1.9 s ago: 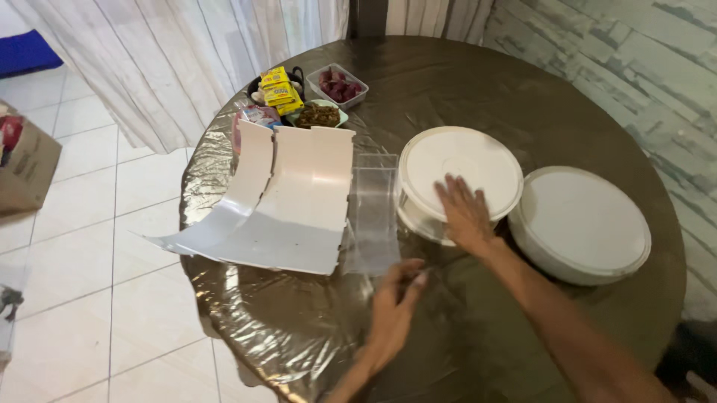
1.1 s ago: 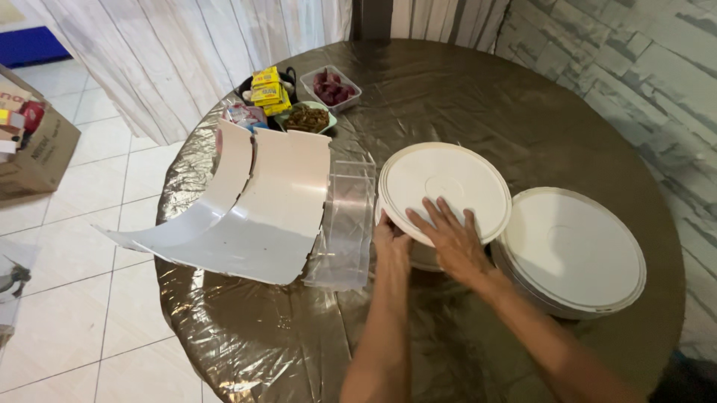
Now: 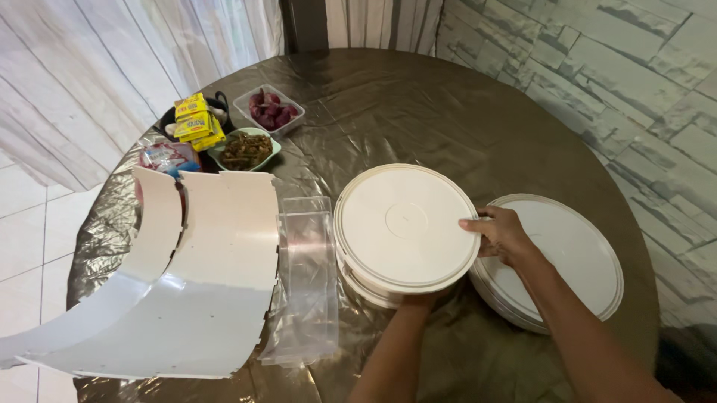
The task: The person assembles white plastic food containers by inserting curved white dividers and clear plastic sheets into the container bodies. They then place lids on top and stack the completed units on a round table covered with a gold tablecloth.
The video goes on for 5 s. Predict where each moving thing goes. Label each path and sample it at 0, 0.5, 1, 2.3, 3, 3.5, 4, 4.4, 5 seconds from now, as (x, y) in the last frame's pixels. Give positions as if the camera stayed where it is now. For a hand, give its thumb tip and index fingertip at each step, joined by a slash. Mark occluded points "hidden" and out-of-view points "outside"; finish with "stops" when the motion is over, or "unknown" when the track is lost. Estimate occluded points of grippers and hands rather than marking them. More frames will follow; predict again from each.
right hand: (462, 223)/(477, 216) (461, 209)/(467, 212) (436, 184)/(446, 175) (440, 183)/(448, 183) (472, 227)/(469, 227) (482, 216)/(471, 217) (466, 203)/(458, 212) (477, 216)/(465, 217) (484, 186)/(475, 191)

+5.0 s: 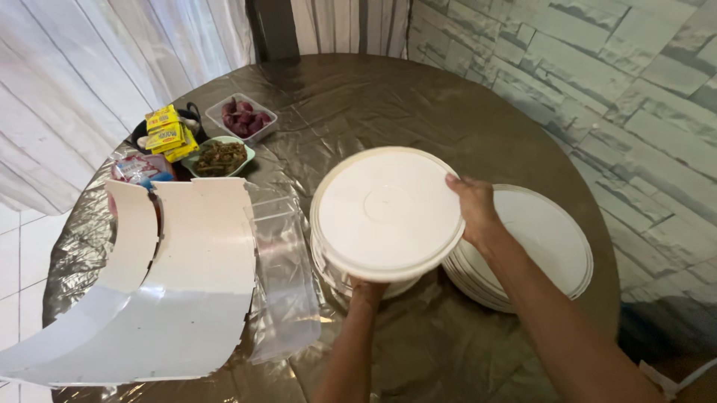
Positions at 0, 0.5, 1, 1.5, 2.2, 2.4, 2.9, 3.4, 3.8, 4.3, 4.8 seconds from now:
white round tray: (388, 210) (395, 214) (417, 209) (390, 212) (359, 221) (366, 229) (376, 309) (407, 400) outside outside outside
curved white plastic panel: hidden hidden (328, 215) (296, 229) (268, 207) (277, 214) (276, 268) (338, 336) (366, 343) (339, 346) (341, 350)
right hand: (447, 174)/(440, 180) (464, 185)/(460, 176) (490, 216)/(482, 217) (462, 221)/(447, 221) (415, 242)/(399, 247) (417, 247)/(398, 249) (419, 279)/(396, 268) (391, 287)/(383, 240) (369, 280)/(410, 273) (321, 271)/(376, 270) (302, 273)/(363, 261)

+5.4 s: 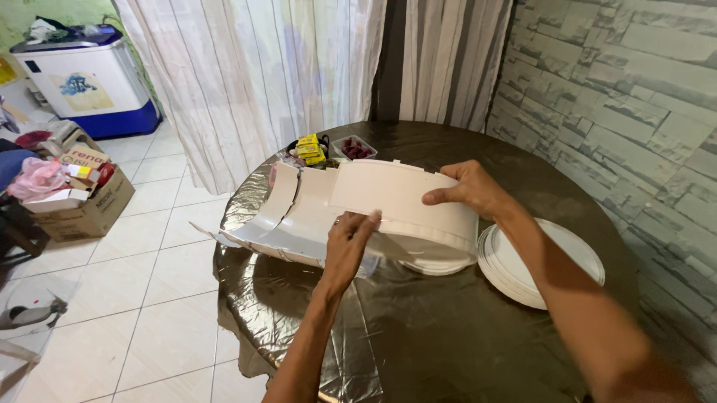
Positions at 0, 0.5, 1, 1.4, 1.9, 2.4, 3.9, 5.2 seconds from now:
white round tray: (417, 246) (427, 265) (433, 273) (437, 264) (443, 273) (438, 259) (409, 214) (419, 223)
curved white plastic panel: (403, 199) (410, 202) (436, 211) (440, 210) (442, 212) (440, 208) (446, 221) (442, 253)
left hand: (378, 222)/(376, 225) (389, 216)/(386, 229) (423, 229)/(407, 227) (406, 225)/(396, 234) (430, 233)/(419, 231) (413, 231)/(406, 232) (426, 237)/(412, 216) (416, 241)/(409, 226)
right hand: (426, 202)/(432, 193) (424, 200)/(429, 194) (429, 198)/(437, 192) (446, 203)/(449, 197) (441, 204)/(443, 199) (447, 209)/(454, 203) (450, 188)/(444, 189) (435, 245)/(432, 234)

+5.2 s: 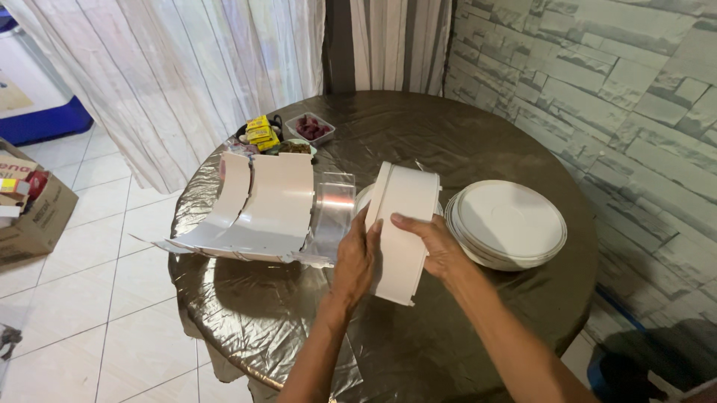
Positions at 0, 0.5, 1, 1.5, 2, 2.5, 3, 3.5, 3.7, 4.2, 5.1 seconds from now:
white round tray: (378, 201) (381, 205) (376, 203) (372, 178) (377, 170) (368, 143) (393, 175) (370, 184) (397, 245) (429, 312) (428, 307)
curved white plastic panel: (404, 229) (409, 229) (411, 208) (404, 197) (403, 186) (404, 148) (404, 153) (411, 160) (434, 224) (366, 246) (349, 282)
left hand: (375, 222)/(368, 206) (380, 227)/(372, 209) (372, 225)/(368, 213) (365, 194)/(368, 187) (367, 187)/(368, 186) (368, 167)/(372, 171) (369, 172)/(371, 170) (333, 176)/(338, 184) (351, 227)/(354, 230) (369, 296)/(368, 291) (339, 290)/(327, 270)
right hand: (397, 222)/(394, 210) (402, 225)/(397, 208) (391, 227)/(391, 219) (384, 222)/(383, 212) (382, 222)/(386, 217) (395, 209)/(399, 205) (389, 218)/(395, 198) (414, 203)/(420, 186) (415, 206)/(430, 183) (383, 268)/(379, 255) (480, 302)/(489, 300)

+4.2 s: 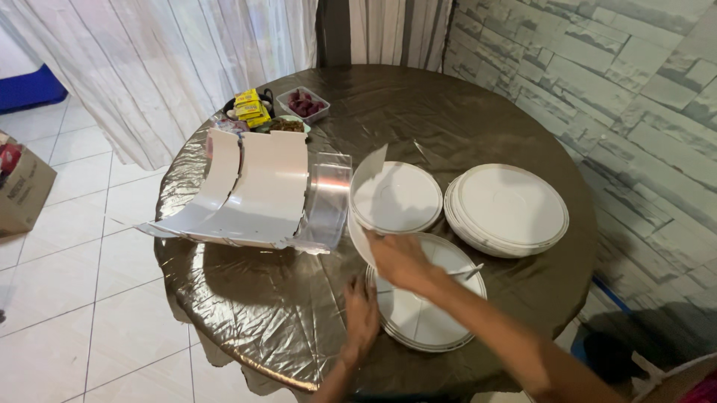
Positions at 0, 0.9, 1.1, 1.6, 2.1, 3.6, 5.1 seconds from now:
white round tray: (426, 297) (424, 290) (431, 282) (494, 172) (483, 121) (358, 122) (358, 122)
curved white plastic panel: (364, 229) (345, 266) (346, 282) (368, 276) (315, 256) (338, 249) (341, 250)
smooth white round tray: (511, 205) (511, 205) (511, 205) (511, 205) (511, 205) (511, 205) (434, 102)
left hand: (365, 280)/(363, 274) (335, 274)/(322, 253) (333, 276)/(321, 261) (351, 272)/(341, 261) (302, 261)/(290, 257) (323, 271)/(318, 260) (339, 267)/(330, 260)
right hand: (381, 253)/(377, 239) (475, 285)/(485, 284) (486, 267)/(491, 255) (551, 190)/(559, 184) (521, 149)/(525, 147) (390, 145)/(392, 142) (456, 122)/(456, 120)

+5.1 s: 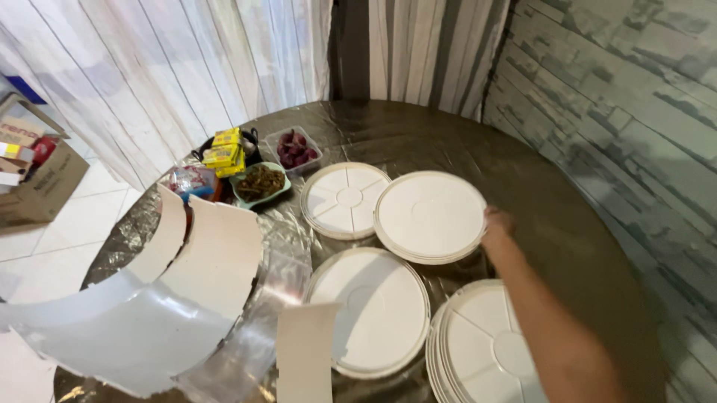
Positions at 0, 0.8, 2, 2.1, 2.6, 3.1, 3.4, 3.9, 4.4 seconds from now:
curved white plastic panel: (305, 356) (310, 365) (307, 376) (307, 376) (299, 370) (297, 367) (295, 367) (297, 365) (293, 372)
smooth white round tray: (430, 215) (403, 199) stops
ribbed white round tray: (499, 349) (519, 354) (450, 226) (448, 226) (491, 246) stops
ribbed white round tray: hidden hidden (507, 363) (507, 363) (507, 363) (504, 360) (508, 361) (488, 273) (474, 233)
left hand: (296, 384)/(288, 369) (293, 394)/(287, 378) outside/(277, 397) outside/(278, 395) (288, 398)/(276, 384) (284, 394)/(274, 382) (285, 395)/(274, 382) (285, 393)/(272, 381) (284, 397)/(270, 387)
right hand: (484, 202)/(485, 199) (504, 280)/(501, 279) (484, 230)/(484, 229) (484, 233)/(484, 231) (505, 298)/(507, 286) (514, 300)/(513, 293) (521, 296)/(518, 287) (546, 272)/(549, 269) (520, 259)/(520, 263)

